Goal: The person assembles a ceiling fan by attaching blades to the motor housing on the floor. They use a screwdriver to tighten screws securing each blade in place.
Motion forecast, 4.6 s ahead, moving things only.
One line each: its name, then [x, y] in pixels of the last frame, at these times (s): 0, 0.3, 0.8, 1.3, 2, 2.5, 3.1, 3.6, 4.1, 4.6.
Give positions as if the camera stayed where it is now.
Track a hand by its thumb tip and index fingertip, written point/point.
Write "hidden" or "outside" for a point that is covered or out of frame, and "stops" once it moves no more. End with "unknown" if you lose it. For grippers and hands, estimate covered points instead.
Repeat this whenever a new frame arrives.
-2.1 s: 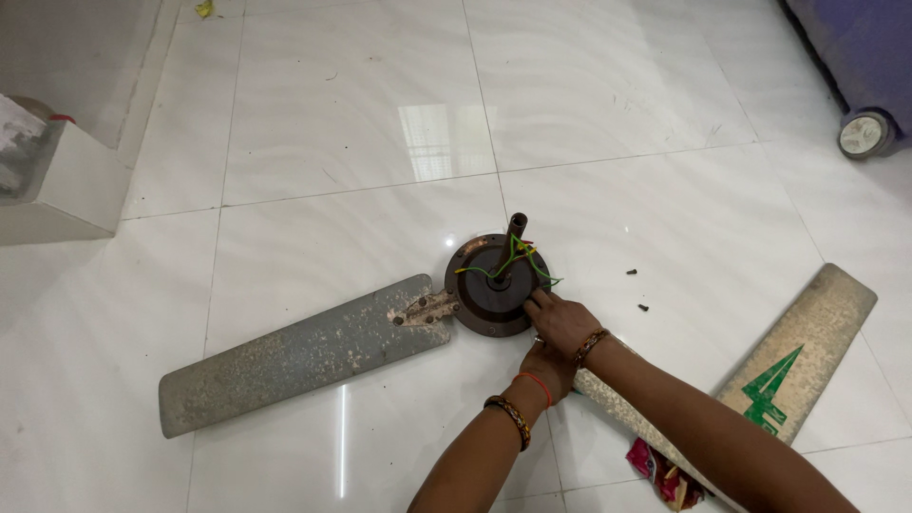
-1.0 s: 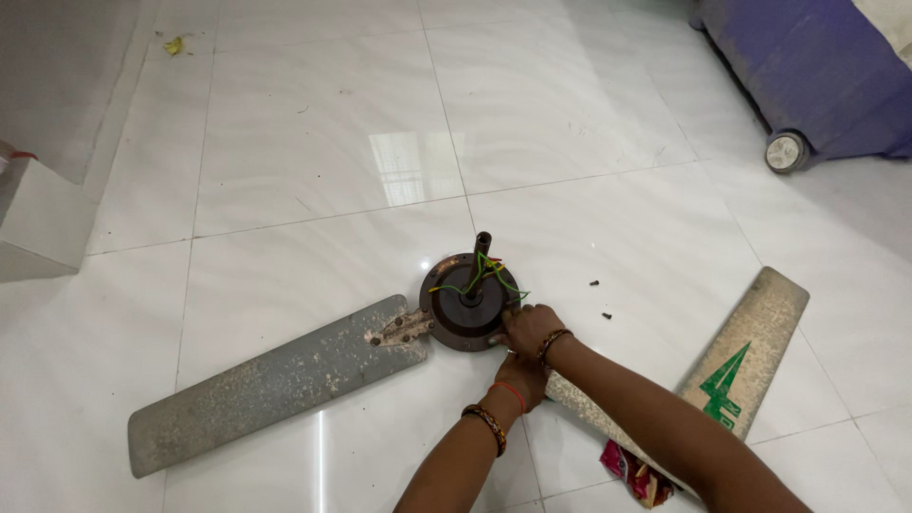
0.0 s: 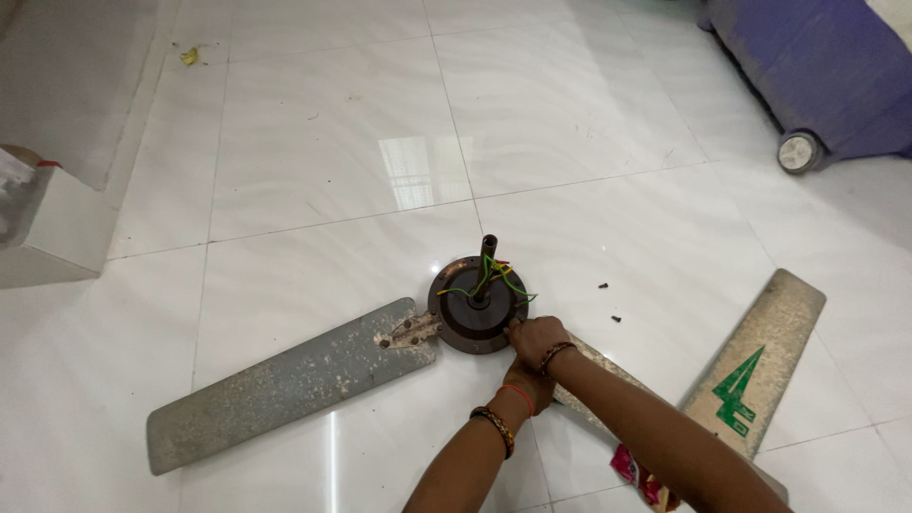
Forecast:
speckled beige fan blade: [634, 403] [631, 397] [641, 399] [635, 395] [640, 400] [637, 436] [650, 446] stops
left hand: [549, 387]/[550, 377] [549, 392]/[548, 380] [548, 391]/[541, 384] [547, 390]/[543, 383] [548, 393]/[546, 384] [560, 410]/[565, 350] [550, 368]/[549, 328] [539, 419]/[553, 394] [537, 437]/[514, 393] [538, 457]/[515, 388]
right hand: [512, 336]/[522, 329] [515, 335]/[518, 324] [510, 337]/[516, 324] [515, 340]/[512, 325] [514, 339]/[516, 325] [544, 336]/[538, 317] [665, 397]/[647, 369] [546, 463]/[567, 429] [553, 415]/[593, 408] [531, 413]/[539, 386]

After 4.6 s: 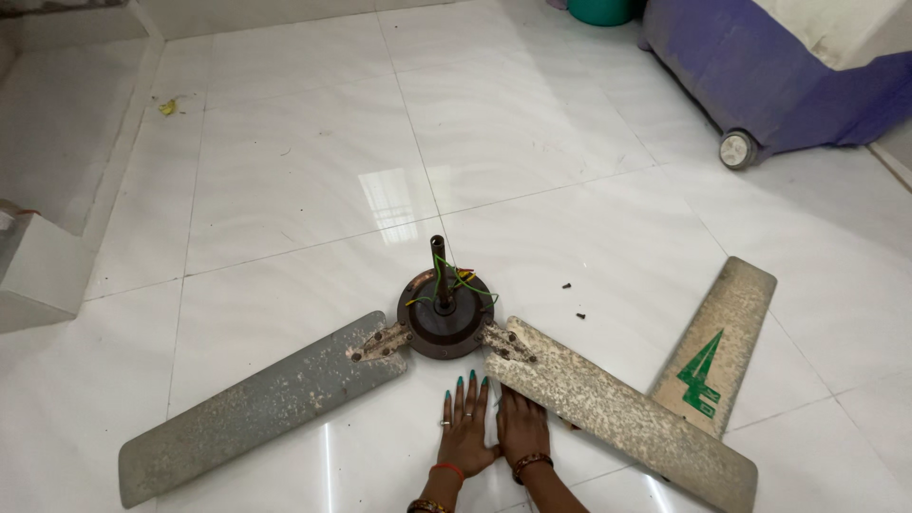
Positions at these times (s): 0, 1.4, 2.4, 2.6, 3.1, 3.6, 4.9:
left hand: [507, 449]/[482, 383] [517, 396]/[516, 373] [488, 347]/[488, 342] [485, 343]/[490, 334] [483, 341]/[485, 336] [480, 341]/[487, 333] [487, 336]/[492, 327]
right hand: [500, 408]/[508, 382] [522, 382]/[518, 372] [491, 339]/[490, 329] [493, 338]/[493, 329] [490, 335]/[495, 328] [490, 335]/[495, 324] [492, 337]/[485, 324]

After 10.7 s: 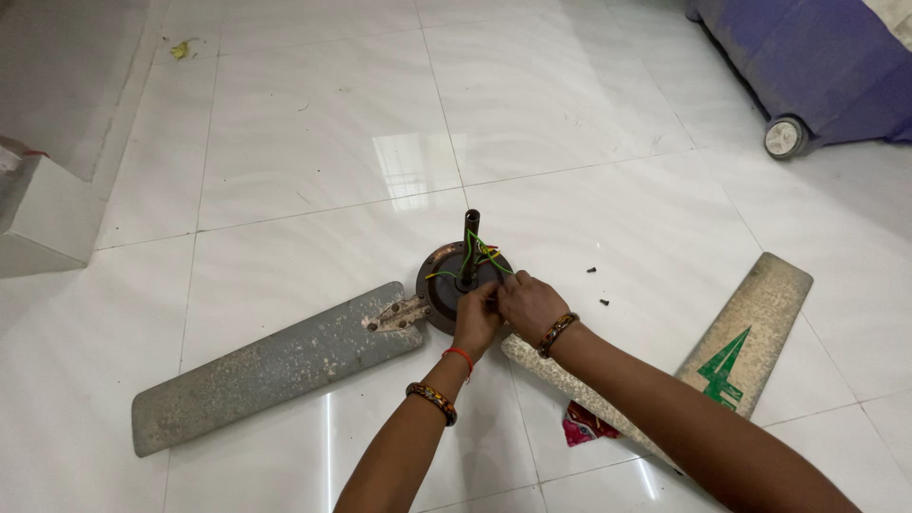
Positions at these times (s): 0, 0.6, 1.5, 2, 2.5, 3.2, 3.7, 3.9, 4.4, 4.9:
speckled beige fan blade: [598, 406] [598, 406] [598, 406] [597, 403] [602, 401] [604, 399] [641, 372] [648, 367] [647, 365] [610, 376]
left hand: [503, 307]/[507, 293] [505, 307]/[505, 301] [503, 309]/[507, 294] [490, 335]/[483, 327] [509, 331]/[502, 323] [499, 346]/[506, 309] [502, 338]/[508, 313] [503, 341]/[505, 306] stops

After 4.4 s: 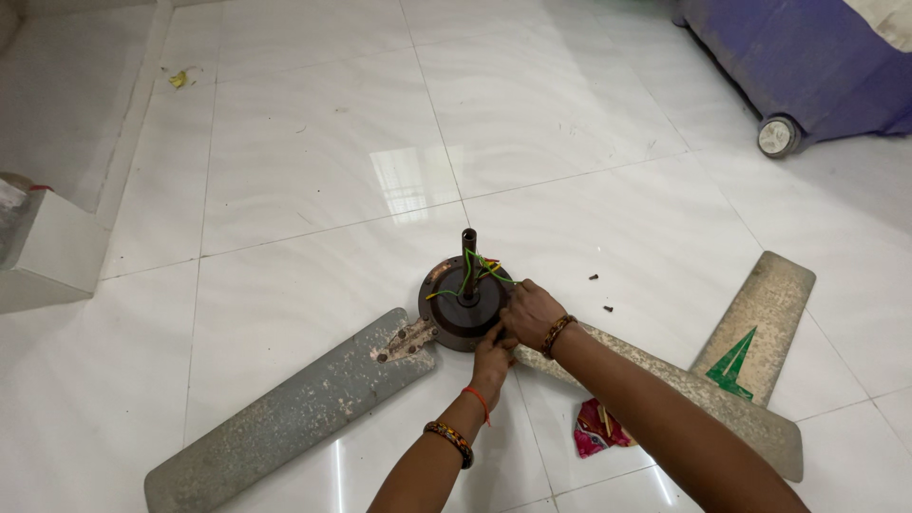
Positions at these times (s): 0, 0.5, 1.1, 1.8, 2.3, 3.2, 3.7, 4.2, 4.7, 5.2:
speckled beige fan blade: [658, 379] [621, 391] [662, 386] [662, 381] [612, 389] [609, 403] stops

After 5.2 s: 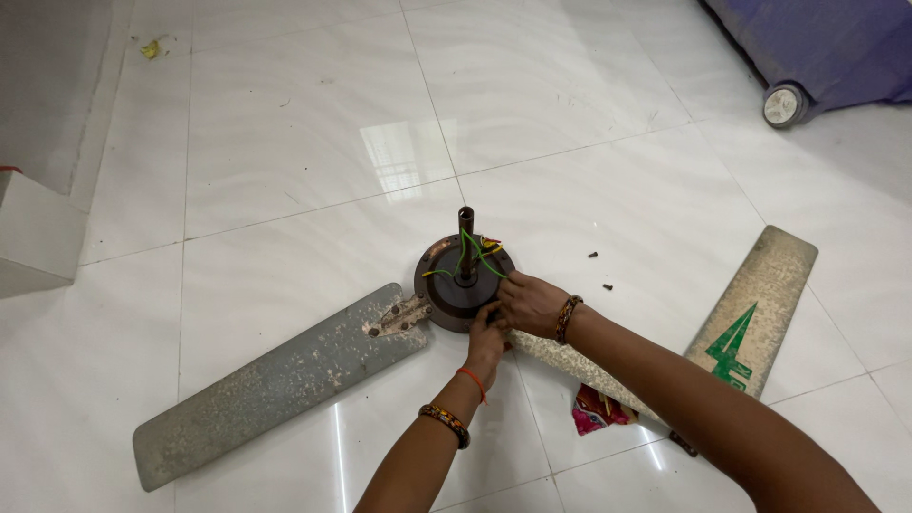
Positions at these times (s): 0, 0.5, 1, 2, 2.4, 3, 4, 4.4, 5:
speckled beige fan blade: [606, 385] [613, 389] [614, 386] [611, 384] [611, 386] [604, 384] [601, 389] [606, 388] [631, 368]

